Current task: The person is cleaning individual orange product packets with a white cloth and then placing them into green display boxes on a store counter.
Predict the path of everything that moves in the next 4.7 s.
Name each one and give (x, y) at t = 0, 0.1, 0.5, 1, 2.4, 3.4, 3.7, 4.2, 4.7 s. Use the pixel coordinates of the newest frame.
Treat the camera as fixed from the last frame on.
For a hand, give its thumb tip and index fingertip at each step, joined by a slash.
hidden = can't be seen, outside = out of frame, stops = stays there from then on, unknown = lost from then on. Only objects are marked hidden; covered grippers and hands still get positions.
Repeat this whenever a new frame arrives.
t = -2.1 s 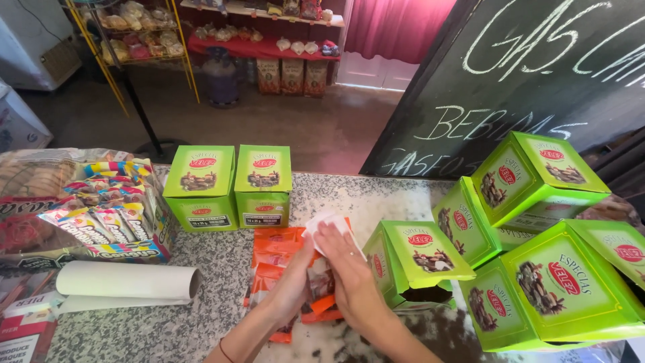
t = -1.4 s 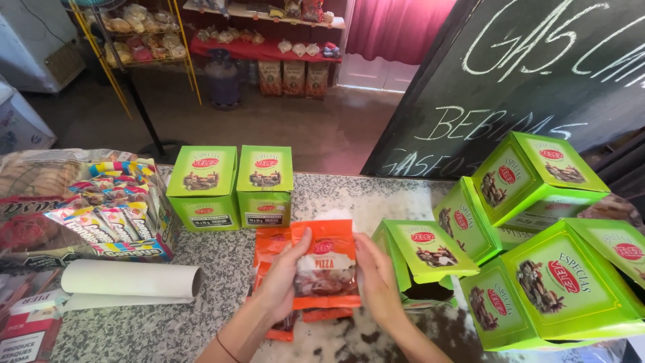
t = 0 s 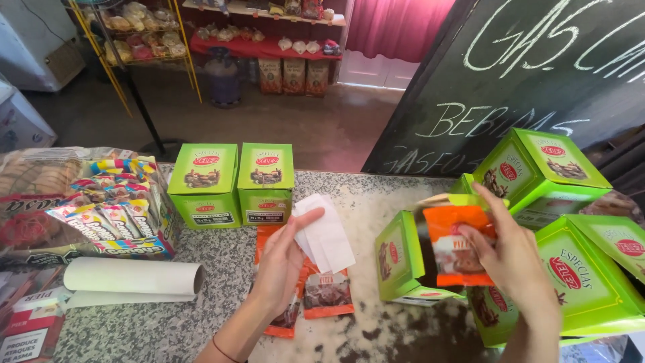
white cloth: (324, 234) (325, 233) (326, 234) (325, 234) (322, 231) (344, 249) (368, 230) (379, 225) (381, 223)
orange spice packet: (460, 245) (462, 236) (445, 249) (442, 253) hidden hidden hidden hidden hidden
orange spice packet: (285, 315) (285, 315) (285, 315) (285, 315) (285, 315) (285, 315) (285, 315) (267, 292) (292, 269)
left hand: (295, 221)/(321, 213) (296, 221)/(322, 214) (298, 222)/(322, 213) (299, 222)/(321, 213) (299, 219)/(318, 209) (332, 240)/(349, 228) (321, 251)/(305, 225) (302, 299)/(285, 258) (317, 263)/(303, 232)
right hand: (463, 235)/(473, 186) (468, 221)/(473, 190) (442, 233)/(474, 199) (432, 245)/(461, 186) (427, 256)/(423, 229) (348, 256)/(355, 214) (374, 231)/(374, 233) (375, 228)/(375, 214) (376, 228)/(379, 212)

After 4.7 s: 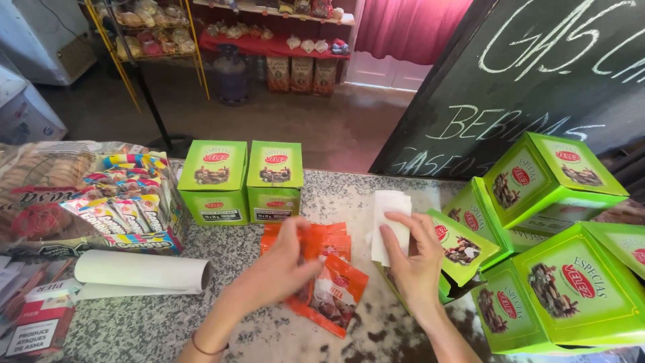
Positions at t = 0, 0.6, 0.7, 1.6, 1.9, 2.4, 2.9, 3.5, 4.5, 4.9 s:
white cloth: (390, 226) (343, 244) (336, 249) (326, 253) (323, 254) (316, 255) (335, 230) (323, 250) (337, 241) (386, 247)
orange spice packet: (305, 270) (305, 240) (305, 240) (296, 235) (307, 233) (306, 226) (328, 241) (352, 244) (340, 245) (350, 245)
left hand: (324, 264)/(311, 232) (300, 219)/(322, 222) (296, 214)/(327, 219) (284, 213)/(320, 203) (298, 216)/(324, 207) (300, 220)/(323, 232) (309, 226)/(342, 219) (288, 236)/(349, 235) (288, 236)/(329, 208) (344, 242)/(314, 205)
right hand: (385, 230)/(388, 214) (357, 258)/(346, 242) (349, 266)/(335, 247) (339, 263)/(319, 255) (375, 246)/(350, 218) (322, 293)/(310, 264) (324, 302)/(335, 229) (314, 344)/(312, 256) (336, 275)/(333, 245) (365, 251)/(366, 234)

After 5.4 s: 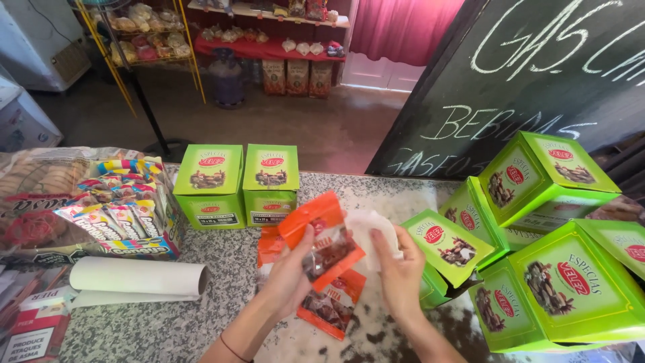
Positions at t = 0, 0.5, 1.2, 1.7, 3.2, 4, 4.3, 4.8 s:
white cloth: (371, 237) (308, 278) (327, 250) (320, 245) (328, 231) (340, 209) (335, 219) (328, 236)
orange spice packet: (321, 240) (302, 229) (304, 232) (307, 228) (326, 269) (332, 258) (329, 258) (430, 300)
left hand: (312, 230)/(330, 228) (287, 216)/(324, 222) (293, 223)/(324, 217) (290, 225)/(334, 227) (308, 236)/(313, 230) (315, 232)/(326, 241) (316, 235)/(296, 245) (311, 230)/(319, 215)
right hand: (376, 235)/(373, 225) (313, 298)/(300, 279) (343, 266)/(333, 241) (314, 296)/(318, 242) (318, 288)/(328, 221) (359, 230)/(352, 226) (335, 250)/(328, 246) (419, 278)/(403, 228)

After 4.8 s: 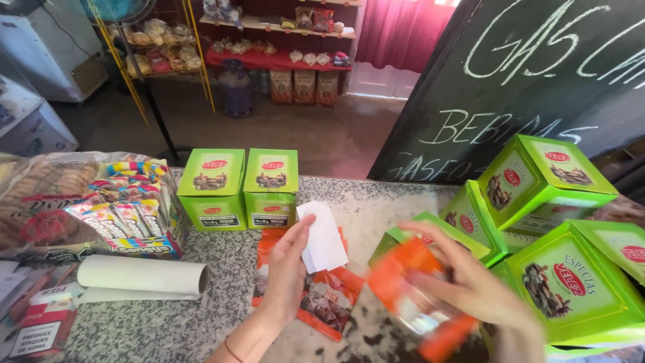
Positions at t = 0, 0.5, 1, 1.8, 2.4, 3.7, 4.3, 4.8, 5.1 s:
white cloth: (322, 237) (321, 238) (322, 239) (323, 241) (319, 239) (364, 213) (373, 210) (328, 233) (306, 257)
orange spice packet: (421, 299) (499, 319) (478, 270) (439, 248) hidden hidden hidden hidden hidden
orange spice packet: (329, 302) (329, 302) (329, 302) (329, 302) (329, 302) (329, 299) (314, 262) (294, 238) (289, 230)
left hand: (306, 230)/(314, 216) (306, 233)/(312, 217) (308, 235)/(313, 218) (308, 236)/(316, 218) (306, 235)/(313, 218) (355, 309)/(338, 265) (331, 256)/(305, 225) (294, 232)/(309, 220) (283, 224)/(314, 234)
right hand: (411, 278)/(396, 228) (476, 293)/(447, 270) (474, 252)/(459, 228) (428, 237)/(417, 217) (431, 244)/(434, 239) (366, 220)/(365, 208) (374, 219)/(379, 203) (334, 248)/(329, 237) (310, 279)/(295, 277)

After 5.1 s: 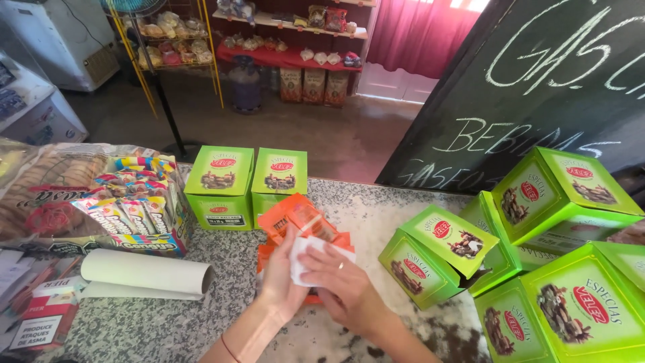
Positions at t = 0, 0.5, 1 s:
white cloth: (314, 260) (333, 242) (312, 258)
left hand: (292, 225)/(322, 237) (285, 225)/(305, 212) (278, 225)/(312, 223)
right hand: (317, 283)/(302, 280) (335, 261)/(318, 251) (319, 279)/(298, 268)

